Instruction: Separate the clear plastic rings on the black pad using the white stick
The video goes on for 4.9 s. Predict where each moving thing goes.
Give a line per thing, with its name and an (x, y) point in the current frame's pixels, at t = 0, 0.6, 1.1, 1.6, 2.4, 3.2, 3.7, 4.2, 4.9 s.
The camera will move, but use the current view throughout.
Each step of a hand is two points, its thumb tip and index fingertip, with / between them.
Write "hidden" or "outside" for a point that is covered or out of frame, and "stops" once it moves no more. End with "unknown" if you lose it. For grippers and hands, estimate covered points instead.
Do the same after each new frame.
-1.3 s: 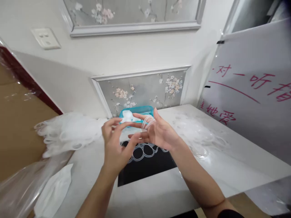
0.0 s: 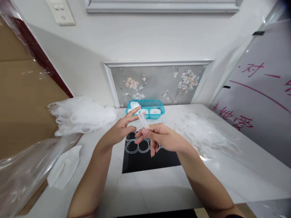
bunch of clear plastic rings: (144, 121) (145, 121) (149, 128) (146, 128) (139, 129) (158, 116) (153, 125) (148, 132) (148, 145)
left hand: (140, 127)/(147, 117) (144, 133)/(143, 137) (147, 143)/(147, 145) (141, 139)/(147, 123) (143, 130)/(146, 134) (146, 132)/(149, 127) (145, 137)/(152, 136) (134, 138)/(139, 126) (139, 151)/(148, 144)
right hand: (143, 130)/(134, 135) (160, 113)/(146, 110) (156, 120)/(145, 117) (145, 142)/(138, 145) (140, 139)/(140, 145) (157, 118)/(149, 114) (154, 128)/(145, 128) (147, 138)/(137, 136) (148, 156)/(137, 153)

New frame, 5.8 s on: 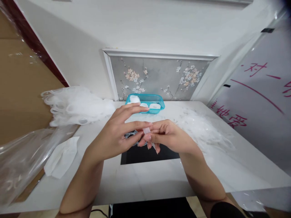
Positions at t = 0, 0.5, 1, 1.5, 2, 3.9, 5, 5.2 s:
bunch of clear plastic rings: (147, 131) (148, 127) (149, 128) (145, 131) (140, 125) (152, 148) (157, 143) (158, 144)
left hand: (143, 131)/(152, 128) (149, 132)/(155, 130) (142, 123)/(150, 122) (144, 124)/(150, 122) (136, 115)/(144, 115) (156, 162)/(139, 151) unknown
right hand: (145, 137)/(140, 142) (148, 138)/(142, 138) (148, 138)/(141, 138) (149, 127)/(141, 133) (146, 127)/(144, 140) (160, 138)/(172, 100) (162, 127)/(175, 96) (161, 127)/(174, 96)

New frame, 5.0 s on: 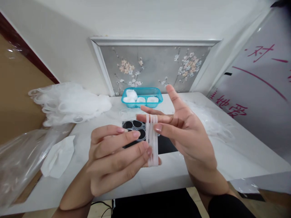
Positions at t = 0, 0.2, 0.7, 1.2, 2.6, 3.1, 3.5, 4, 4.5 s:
bunch of clear plastic rings: (152, 140) (153, 142) (152, 145) (151, 146) (150, 144) (150, 144) (139, 138) (130, 124) (131, 114)
single clear plastic ring: hidden hidden hidden hidden (153, 140) (157, 145) (164, 111) hidden hidden
right hand: (156, 122)/(172, 87) (155, 122)/(171, 87) (152, 126)/(165, 88) (149, 127)/(162, 88) (147, 138)/(155, 87) (150, 147)/(154, 89) (163, 98)/(148, 90) (201, 99)/(209, 91) (133, 114)/(129, 119)

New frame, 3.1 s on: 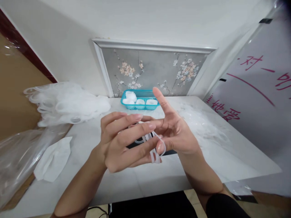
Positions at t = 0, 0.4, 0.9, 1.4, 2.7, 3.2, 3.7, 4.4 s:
bunch of clear plastic rings: (153, 145) (142, 140) (132, 126) (132, 115) (139, 103) hidden hidden hidden
single clear plastic ring: (161, 146) (166, 114) hidden hidden hidden hidden hidden hidden
left hand: (158, 151)/(154, 142) (140, 136)/(145, 139) (140, 114)/(140, 115) (134, 108)/(134, 110) (134, 105)/(130, 99) (136, 103)/(133, 99) (140, 102)/(137, 101) (139, 104)/(141, 104)
right hand: (156, 148)/(157, 92) (167, 101)/(150, 92) (199, 103)/(206, 95) (135, 116)/(130, 120) (138, 103)/(139, 102) (139, 103)/(139, 105) (141, 103)/(140, 102) (142, 104)/(140, 101)

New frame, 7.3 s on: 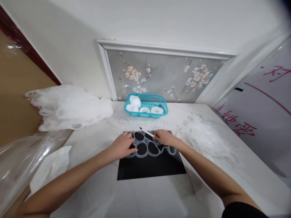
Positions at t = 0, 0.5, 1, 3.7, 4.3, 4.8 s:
white stick with black tip: (149, 133) (172, 153) (214, 167) (188, 163) (186, 164) (206, 155)
clear plastic sheet with punched holes: (148, 145) (148, 146) (156, 136) hidden hidden hidden
clear plastic sheet of rings: hidden hidden hidden (108, 111) (163, 204) (156, 202)
left hand: (138, 146)/(134, 143) (130, 159)/(126, 158) (155, 121)/(153, 117) (102, 68)/(95, 81) (164, 152)/(146, 156) (136, 142)/(124, 148)
right hand: (154, 137)/(156, 138) (182, 163)/(180, 164) (217, 183)/(213, 183) (183, 169)/(189, 155) (179, 176)/(188, 180) (192, 169)/(207, 168)

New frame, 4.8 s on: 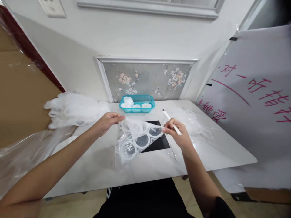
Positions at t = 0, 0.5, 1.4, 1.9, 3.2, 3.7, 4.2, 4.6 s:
white stick with black tip: (172, 122) (181, 119) (161, 130) (161, 116) (179, 114) (200, 111) (168, 126) (131, 142)
clear plastic sheet of rings: (135, 139) (136, 136) (133, 133) (140, 143) (142, 137) stops
left hand: (125, 117)/(118, 124) (115, 123)/(110, 127) (106, 134)/(105, 136) (121, 122)/(120, 123) (134, 147)/(134, 133) (133, 149)/(135, 138) (116, 138)/(117, 134) (116, 157)/(121, 136)
right hand: (162, 129)/(172, 129) (170, 115)/(178, 119) (149, 143)/(155, 140) (160, 120)/(158, 119) (176, 121)/(176, 117) (195, 119)/(194, 116) (161, 120)/(159, 125) (129, 134)/(126, 144)

